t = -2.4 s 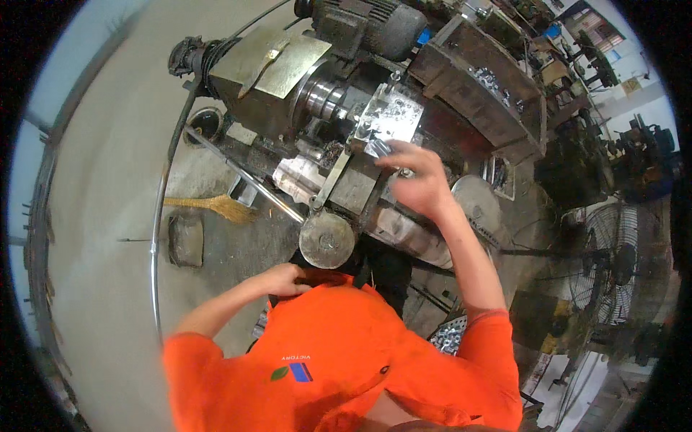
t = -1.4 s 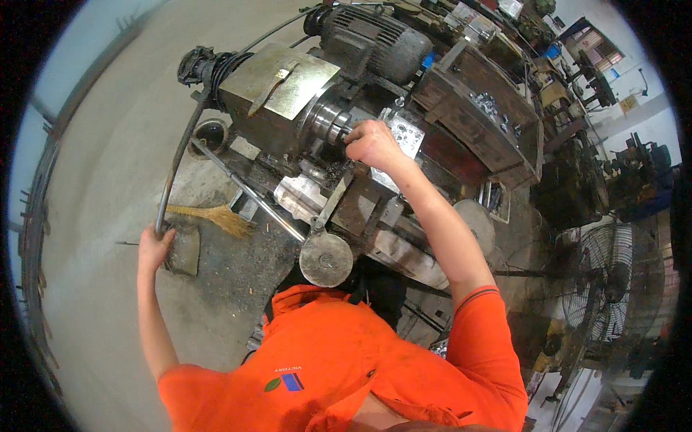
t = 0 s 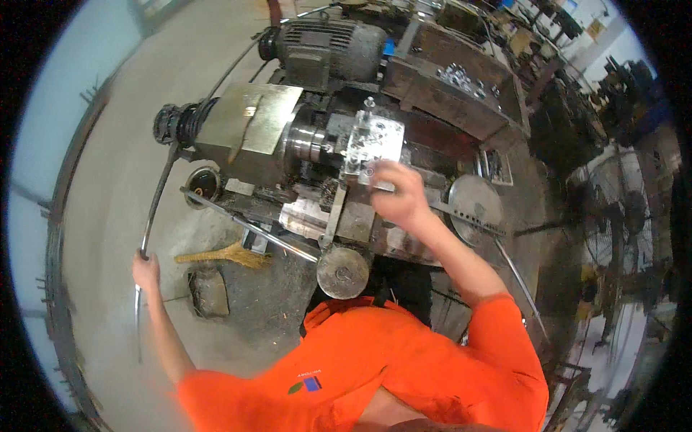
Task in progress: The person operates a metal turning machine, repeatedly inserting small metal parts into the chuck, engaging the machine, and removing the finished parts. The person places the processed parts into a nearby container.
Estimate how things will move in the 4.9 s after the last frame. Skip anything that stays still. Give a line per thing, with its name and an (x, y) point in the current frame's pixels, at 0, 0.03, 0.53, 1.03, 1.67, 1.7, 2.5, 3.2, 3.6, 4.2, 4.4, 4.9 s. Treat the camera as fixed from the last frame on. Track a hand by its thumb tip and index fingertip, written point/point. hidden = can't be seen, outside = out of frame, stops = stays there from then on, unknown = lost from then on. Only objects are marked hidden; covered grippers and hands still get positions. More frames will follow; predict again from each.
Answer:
long curved steel clamping lever: (152, 211) (157, 210) (167, 213) stops
steel carriage-feed lever with large disc: (519, 279) (519, 279) (519, 279) (519, 279) (519, 279) (519, 279) (519, 279) (521, 286) (517, 285) (478, 300) (476, 298) (529, 273)
lathe carriage with silver tool block: (375, 146) (375, 146) (375, 146) (375, 146) (375, 146) (375, 146) (375, 146) (375, 146) (381, 151) (372, 148) (370, 148) (389, 153)
left hand: (149, 252)/(141, 252) (154, 254)/(145, 251) (301, 369)/(301, 365) (297, 366)/(297, 361) (297, 365)/(296, 359) (297, 365)/(297, 359) (283, 354)/(286, 345) (256, 241)/(246, 237) (234, 238)/(228, 231) (225, 199)/(225, 203) (221, 199)/(222, 205) (228, 200)/(229, 204)
right hand: (379, 194)/(377, 186) (390, 217)/(388, 208) (431, 346)/(426, 349) (420, 369)/(417, 370) (416, 366)/(414, 365) (416, 366)/(414, 364) (440, 349)/(435, 340) (510, 285)/(521, 269) (515, 297)/(520, 294) (467, 323)/(469, 325) (464, 324)/(466, 325) (523, 279)/(532, 272)

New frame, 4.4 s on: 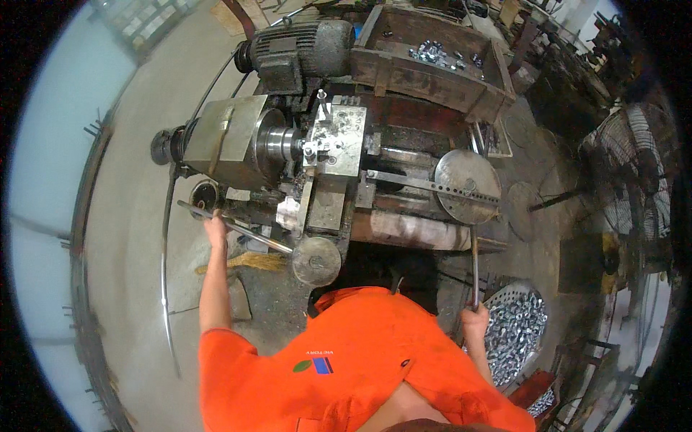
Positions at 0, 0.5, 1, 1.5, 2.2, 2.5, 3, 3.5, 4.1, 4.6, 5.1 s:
long curved steel clamping lever: (165, 234) (165, 234) (165, 234) (165, 234) (165, 230) (160, 228) (169, 231) (181, 219) (181, 227) (181, 231) (179, 205)
steel carriage-feed lever with large disc: (475, 281) (538, 249) stops
left hand: (218, 209)/(220, 214) (224, 209)/(226, 213) (255, 241)/(243, 243) (258, 240)/(250, 239) (175, 267)/(168, 271) (163, 259)/(162, 268) (180, 270)/(177, 275) (194, 268)/(190, 267) (193, 250)/(192, 248) (191, 249)/(192, 251) (184, 253)/(187, 247)
right hand: (467, 310)/(471, 311) (535, 255)/(545, 246) (479, 274)/(490, 257) (478, 261)/(480, 247) (297, 160)/(302, 154) (296, 162)/(301, 154) (290, 162)/(295, 155) (313, 135)/(322, 128) (325, 206)/(282, 183) (320, 382)/(288, 358) (412, 287)/(408, 271)

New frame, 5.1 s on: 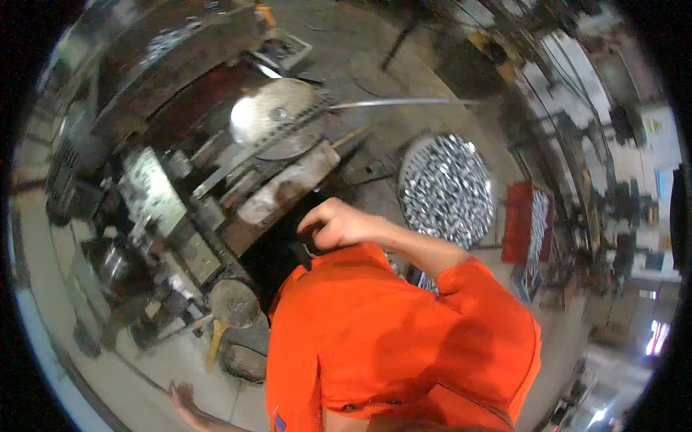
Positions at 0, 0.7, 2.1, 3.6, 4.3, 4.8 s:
small shiny hex metal fitting: hidden hidden (188, 212) hidden (131, 235) (131, 235)
long curved steel clamping lever: (132, 364) (132, 364) (147, 379) (149, 403) (137, 396) (137, 396)
steel carriage-feed lever with large disc: (405, 102) (405, 102) (405, 102) (405, 102) (405, 102) (402, 126)
left hand: (173, 388)/(170, 379) (164, 383)/(160, 375) (168, 377)/(167, 372) (179, 415)/(176, 417) (194, 326)/(189, 329) (150, 346)/(154, 343)
right hand: (322, 242)/(307, 232) (427, 166)/(431, 160) (228, 195)/(200, 215) (124, 227)/(131, 220) (359, 111)/(353, 103) (414, 135)/(417, 127)

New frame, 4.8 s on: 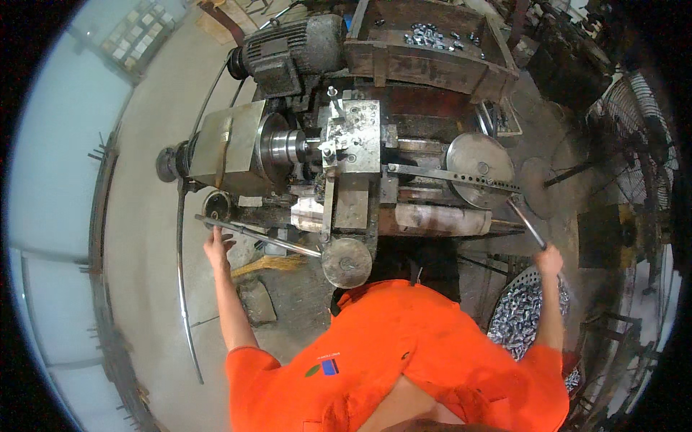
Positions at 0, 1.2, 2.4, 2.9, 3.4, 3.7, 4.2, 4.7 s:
small shiny hex metal fitting: (306, 145) (306, 145) (306, 145) (306, 145) (306, 160) (306, 172) (306, 196) (357, 209)
long curved steel clamping lever: (180, 243) (180, 243) (180, 243) (180, 243) (174, 249) (196, 251) stops
steel carriage-feed lever with large disc: (538, 240) (549, 230) (556, 231) stops
left hand: (217, 227)/(221, 227) (233, 217)/(234, 219) (269, 258)/(260, 256) (174, 273)/(168, 270) (184, 276)/(184, 286) (215, 280)/(209, 288) (264, 212)/(261, 207) (342, 197)/(356, 217)
right hand: (541, 253)/(546, 249) (548, 236)/(554, 231) (405, 337)/(383, 328) (341, 375)/(323, 356) (312, 160)/(314, 152) (314, 158)/(314, 150) (332, 218)/(316, 207) (370, 236)/(359, 226)

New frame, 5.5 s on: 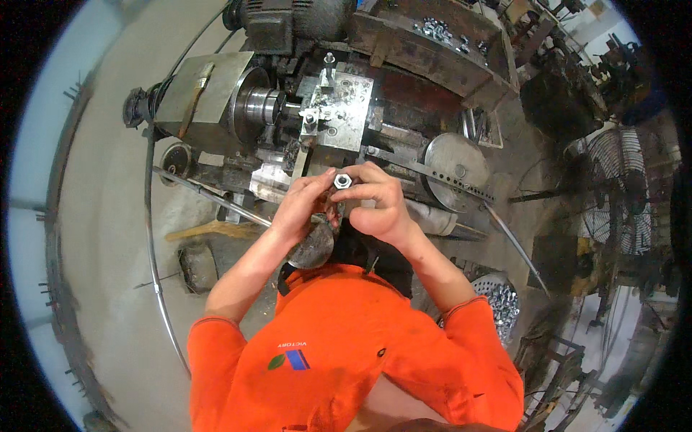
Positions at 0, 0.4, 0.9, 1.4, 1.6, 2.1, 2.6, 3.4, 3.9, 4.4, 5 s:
small shiny hex metal fitting: (343, 181) (342, 180) (382, 128) hidden hidden hidden hidden hidden hidden hidden hidden
small shiny hex metal fitting: hidden hidden hidden hidden hidden hidden hidden (460, 213) (331, 183) (306, 132) hidden
left hand: (329, 168)/(338, 194) (328, 166)/(338, 193) (295, 178)/(298, 186) (247, 176)/(249, 168) (249, 184)/(248, 174) (246, 179)/(244, 172) (244, 176)/(239, 170) (259, 185)/(256, 178) (326, 199)/(330, 174) (212, 191)/(214, 172) (169, 254)/(161, 255)
right hand: (353, 212)/(339, 197) (354, 212)/(339, 195) (391, 162)/(380, 145) (441, 107)/(437, 81) (477, 181)/(474, 160) (475, 294)/(476, 294) (472, 302)/(477, 288) (465, 230)/(458, 220) (388, 206)/(339, 199) (345, 146)/(317, 145) (293, 115)/(292, 110)

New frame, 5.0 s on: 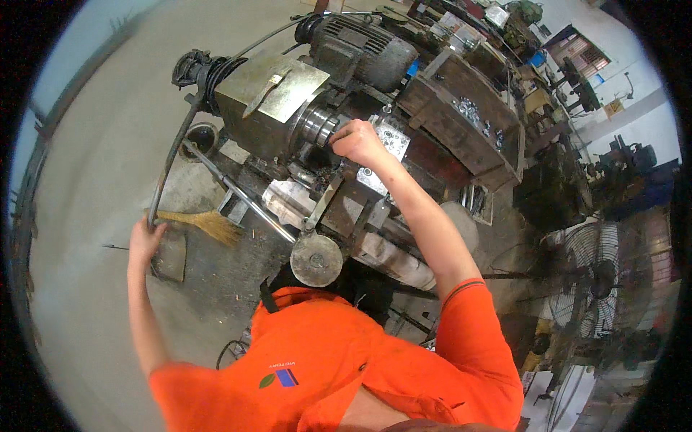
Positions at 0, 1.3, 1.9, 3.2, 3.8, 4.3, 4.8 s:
long curved steel clamping lever: (162, 181) (150, 156) stops
steel carriage-feed lever with large disc: (489, 313) (489, 313) (460, 322) (485, 315) (497, 310) (497, 310) hidden
left hand: (164, 226)/(154, 225) (224, 218)/(219, 206) (197, 162)/(199, 168) (198, 170)/(202, 176) (230, 210)/(222, 207) (232, 211)/(223, 204) (175, 178)/(171, 168)
right hand: (338, 145)/(337, 141) (456, 266)/(457, 255) (458, 336)/(463, 333) (469, 306)/(484, 294) (325, 336)/(287, 311) (395, 286)/(381, 264) (404, 215)/(392, 193)

